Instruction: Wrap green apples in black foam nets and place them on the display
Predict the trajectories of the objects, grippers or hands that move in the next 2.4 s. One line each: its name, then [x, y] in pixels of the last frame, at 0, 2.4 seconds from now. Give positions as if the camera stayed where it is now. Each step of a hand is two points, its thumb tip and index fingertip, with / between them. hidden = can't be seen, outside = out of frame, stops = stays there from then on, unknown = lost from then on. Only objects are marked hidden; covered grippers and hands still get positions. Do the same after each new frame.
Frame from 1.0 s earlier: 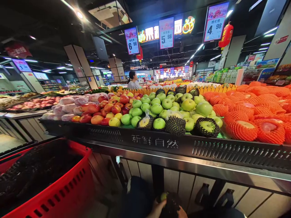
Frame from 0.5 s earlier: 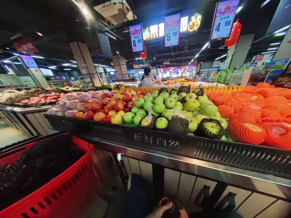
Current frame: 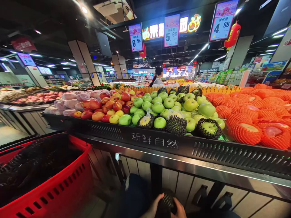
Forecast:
green apple: [166, 205] [172, 202]
left hand: [163, 192]/[168, 199] [166, 197]/[162, 194]
right hand: [170, 211]/[168, 200] [172, 204]/[177, 196]

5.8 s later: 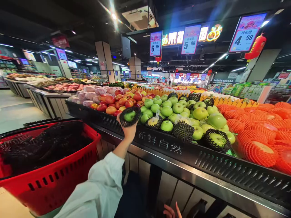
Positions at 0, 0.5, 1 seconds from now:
green apple: [130, 116] [141, 108] [139, 108]
black foam net: [130, 116] [142, 108] [140, 108]
left hand: [139, 119]/[122, 112] [139, 109]/[144, 100] [137, 105]/[135, 104]

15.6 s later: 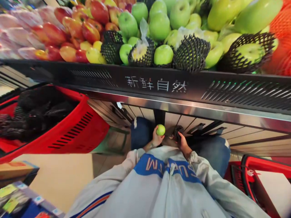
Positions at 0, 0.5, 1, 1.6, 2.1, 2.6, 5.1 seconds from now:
green apple: hidden [164, 133] [164, 133] [162, 131] [166, 132] [165, 132] [170, 135]
black foam net: [178, 133] [164, 142] [177, 132] [182, 139] [179, 137] [175, 133] [176, 138]
right hand: [178, 132]/[175, 133] [165, 142]/[165, 139] [175, 134]/[174, 136] [185, 140]/[185, 140] unknown

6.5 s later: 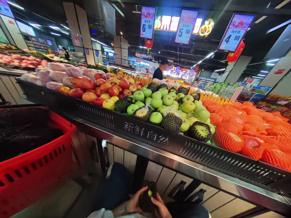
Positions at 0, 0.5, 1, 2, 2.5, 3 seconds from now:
black foam net: [148, 199] [149, 202] [150, 198] [152, 194] [148, 196] [150, 194]
right hand: [153, 198]/[151, 192] [152, 199]/[151, 192] [154, 195]/[154, 191] [158, 194]/[155, 192] [154, 198]/[153, 190] [150, 201]/[154, 190]

